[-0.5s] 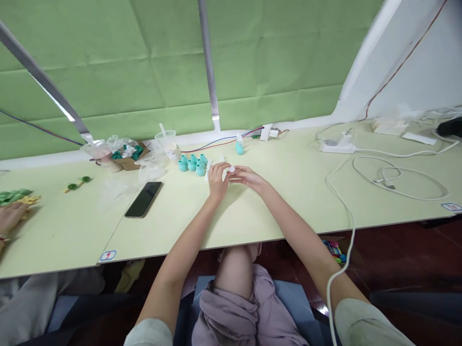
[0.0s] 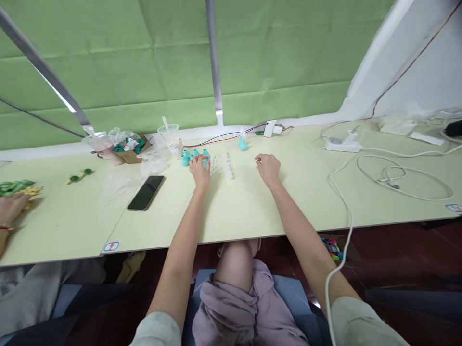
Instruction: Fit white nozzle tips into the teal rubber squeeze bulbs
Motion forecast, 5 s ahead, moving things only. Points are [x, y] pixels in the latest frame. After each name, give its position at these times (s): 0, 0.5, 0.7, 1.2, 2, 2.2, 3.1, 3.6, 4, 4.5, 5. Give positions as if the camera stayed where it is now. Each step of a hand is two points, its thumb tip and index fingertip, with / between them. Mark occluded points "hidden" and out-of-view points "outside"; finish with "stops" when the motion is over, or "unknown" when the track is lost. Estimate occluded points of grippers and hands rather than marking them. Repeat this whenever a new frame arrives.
white nozzle tip: hidden hidden hidden hidden [195, 157] [195, 157] [205, 160] [229, 167] stops
translucent nozzle cap: [230, 176] [230, 176] [230, 176] [231, 176] [252, 167] [252, 167] [252, 167] hidden hidden hidden hidden
left hand: [209, 160]/[209, 158] [200, 163]/[202, 162] [199, 163]/[202, 162] [205, 160]/[206, 160] [198, 156]/[196, 152] [197, 156]/[195, 152] [208, 159]/[207, 154] [232, 168]/[233, 164] stops
right hand: [259, 161]/[254, 160] [244, 163]/[243, 161] [228, 176]/[228, 174] [230, 173]/[229, 174] [217, 162]/[214, 163] [217, 166]/[215, 166] [218, 160]/[219, 161] [235, 165]/[235, 164] [235, 165]/[235, 166] [234, 165]/[233, 167] [232, 169]/[231, 165]

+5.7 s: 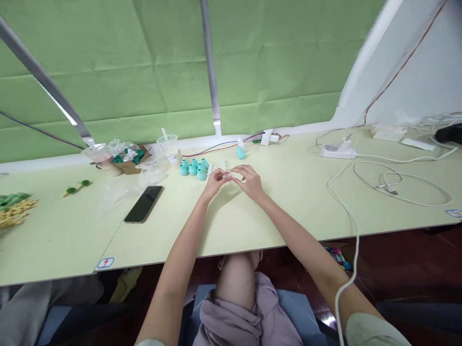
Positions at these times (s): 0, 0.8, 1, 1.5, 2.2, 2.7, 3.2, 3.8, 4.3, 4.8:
teal rubber squeeze bulb: [201, 174] [201, 174] [201, 174] [201, 174] [201, 174] [196, 172] [199, 170] [229, 179] stops
white nozzle tip: [226, 176] [228, 177] [228, 176] [231, 176] [233, 176] [245, 168] [245, 168] [238, 174] [236, 179] [238, 179]
translucent nozzle cap: hidden [237, 172] [234, 174] [236, 175] [238, 174] [247, 167] [247, 167] [243, 173] stops
left hand: [231, 177]/[227, 176] [232, 180]/[229, 175] [233, 179]/[230, 175] [234, 178]/[232, 174] [236, 177]/[235, 173] [204, 171]/[199, 167] [206, 169]/[202, 166] [235, 179]/[234, 175] [234, 181]/[233, 178] [238, 181]/[236, 178]
right hand: [234, 176]/[231, 171] [238, 174]/[241, 171] [235, 175]/[235, 171] [236, 175]/[237, 174] [238, 175]/[238, 173] [247, 168]/[246, 166] [249, 165]/[244, 165] [238, 174]/[238, 172] [236, 179]/[236, 176] [235, 180]/[236, 176]

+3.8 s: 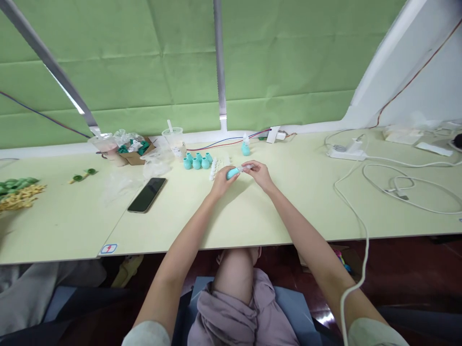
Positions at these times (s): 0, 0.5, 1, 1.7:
teal rubber squeeze bulb: [232, 174] [233, 176] [232, 174] [238, 165]
white nozzle tip: [242, 169] [240, 174] [242, 174] [252, 163]
translucent nozzle cap: [247, 168] [245, 173] [246, 172] [258, 161]
left hand: [239, 174]/[238, 170] [238, 176]/[237, 173] [242, 177]/[239, 173] [225, 165]/[222, 159]

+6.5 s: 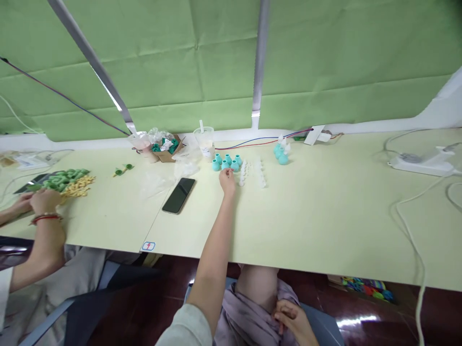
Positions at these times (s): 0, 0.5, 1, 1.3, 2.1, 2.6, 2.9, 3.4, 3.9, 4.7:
left hand: [229, 170]/[233, 170] [229, 171]/[234, 171] [230, 171]/[234, 171] [230, 171]/[235, 171] [230, 172]/[234, 172] [229, 171]/[233, 172] [229, 171]/[234, 171] [216, 178]/[209, 170] [191, 192]/[176, 183] [202, 209]/[187, 199]
right hand: [272, 312]/[278, 314] [302, 320]/[290, 303] [289, 313]/[282, 303] [296, 312]/[285, 310] [266, 250]/[270, 257] [273, 178]/[264, 169] [264, 181]/[265, 180] [267, 180]/[266, 175] [271, 183]/[267, 172] [265, 188]/[257, 179]

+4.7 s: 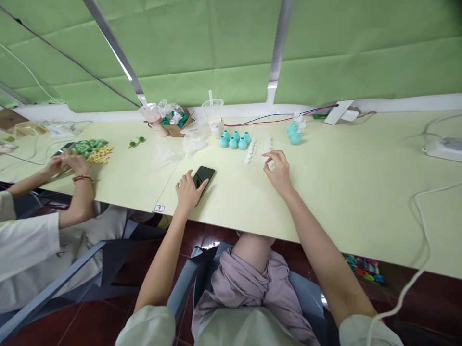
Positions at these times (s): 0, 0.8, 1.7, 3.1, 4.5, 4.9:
left hand: [206, 181]/[193, 171] [198, 189]/[199, 178] [195, 188]/[196, 178] [197, 190]/[182, 176] [220, 157]/[221, 149] [221, 157]/[224, 151]

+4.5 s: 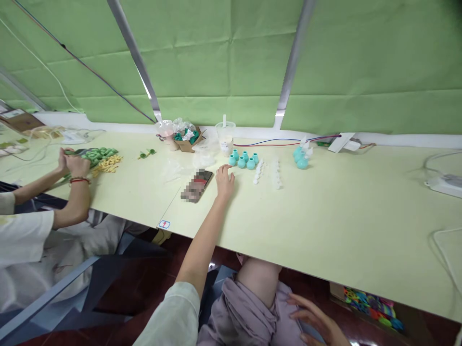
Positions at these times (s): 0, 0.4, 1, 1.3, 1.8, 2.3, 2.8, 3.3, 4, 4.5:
left hand: [231, 174]/[232, 167] [231, 174]/[235, 169] [234, 174]/[238, 170] [235, 174]/[238, 171] [236, 175]/[240, 173] [236, 175]/[240, 174] [237, 175]/[241, 174] [237, 176]/[240, 175] [237, 177]/[241, 177] [205, 196]/[181, 182]
right hand: [303, 331]/[290, 301] [297, 214]/[293, 202] [307, 182]/[310, 174] [301, 182]/[298, 178] [300, 180]/[297, 184] [308, 187]/[302, 174] [258, 295]/[238, 284] [262, 323]/[240, 319] [271, 341]/[252, 331] [273, 328]/[255, 321]

